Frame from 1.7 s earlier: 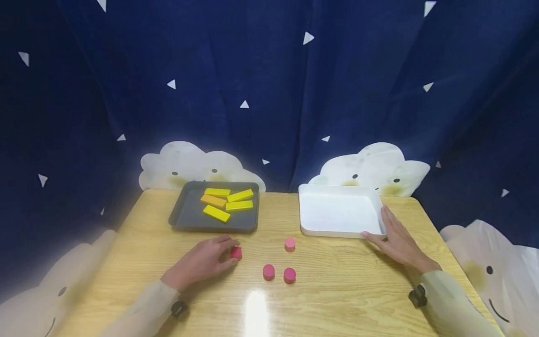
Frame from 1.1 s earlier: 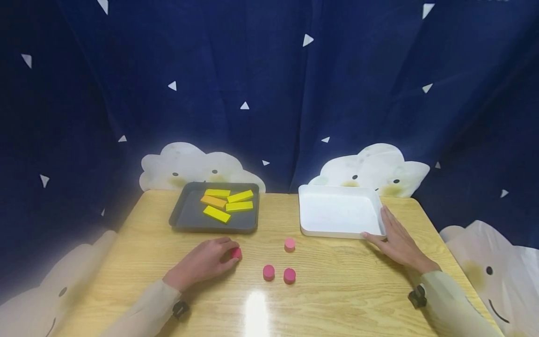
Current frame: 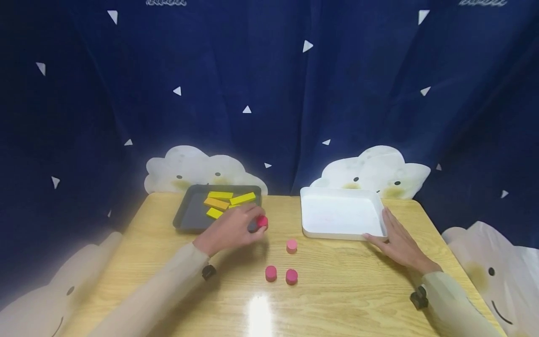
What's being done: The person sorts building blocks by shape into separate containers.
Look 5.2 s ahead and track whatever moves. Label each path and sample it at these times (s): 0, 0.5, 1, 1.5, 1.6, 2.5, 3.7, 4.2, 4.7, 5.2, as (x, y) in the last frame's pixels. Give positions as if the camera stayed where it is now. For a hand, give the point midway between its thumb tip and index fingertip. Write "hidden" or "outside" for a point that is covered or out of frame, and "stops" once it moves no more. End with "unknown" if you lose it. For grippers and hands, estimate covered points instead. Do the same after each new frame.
dark pink cylinder block: (263, 222) (286, 204) (311, 199) (318, 206) (318, 208) (319, 213) stops
left hand: (266, 224) (288, 206) (313, 201) (320, 209) (321, 210) (322, 215) (324, 211) (320, 219) (308, 228) (293, 238)

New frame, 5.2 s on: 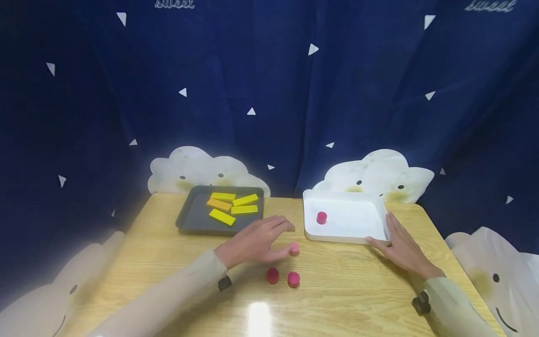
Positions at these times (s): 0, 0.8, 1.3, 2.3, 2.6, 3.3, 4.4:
dark pink cylinder block: (272, 275) (272, 275) (272, 275) (273, 273) (273, 270) (283, 246) (324, 208)
left hand: (296, 240) (280, 265) (279, 272) (275, 277) (276, 274) (286, 248) (325, 211)

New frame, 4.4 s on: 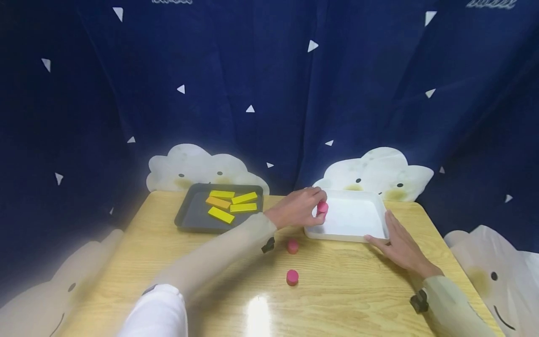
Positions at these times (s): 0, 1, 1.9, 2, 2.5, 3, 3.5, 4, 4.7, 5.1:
dark pink cylinder block: (323, 207) (338, 209) (337, 213) stops
left hand: (324, 210) (339, 211) (338, 215) (339, 215) (340, 214) (336, 213) (329, 222) (316, 232) (299, 262) (295, 275)

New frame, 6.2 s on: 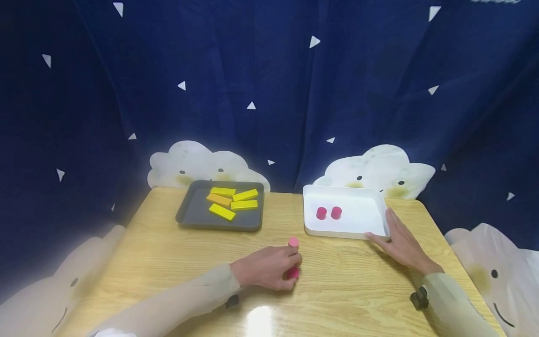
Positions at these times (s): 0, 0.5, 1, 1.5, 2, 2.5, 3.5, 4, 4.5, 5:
dark pink cylinder block: (293, 273) (293, 274) (286, 276) (291, 265) (312, 239) (335, 219) (355, 200) (357, 204) (356, 209) (356, 210)
left hand: (296, 274) (294, 276) (288, 278) (293, 265) (315, 242) (338, 221) (360, 202) (359, 204) (358, 209) (357, 211)

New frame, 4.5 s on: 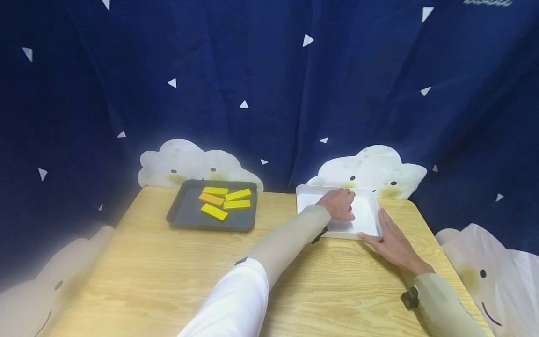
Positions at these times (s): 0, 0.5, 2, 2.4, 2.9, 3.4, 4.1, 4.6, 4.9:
left hand: (351, 209) (350, 211) (344, 212) (324, 215) (295, 227) (290, 239) (289, 242) stops

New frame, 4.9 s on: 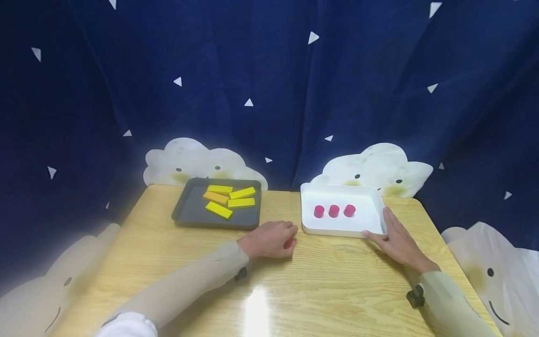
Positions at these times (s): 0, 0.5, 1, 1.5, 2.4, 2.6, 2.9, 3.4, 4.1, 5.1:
light pink cylinder block: (290, 243) (283, 250) (281, 250) (297, 224) (319, 194) (320, 192) (321, 191) (318, 195) (317, 198) (317, 201)
left hand: (292, 243) (286, 251) (284, 249) (300, 224) (323, 192) (324, 190) (325, 190) (321, 196) (321, 200) (317, 200)

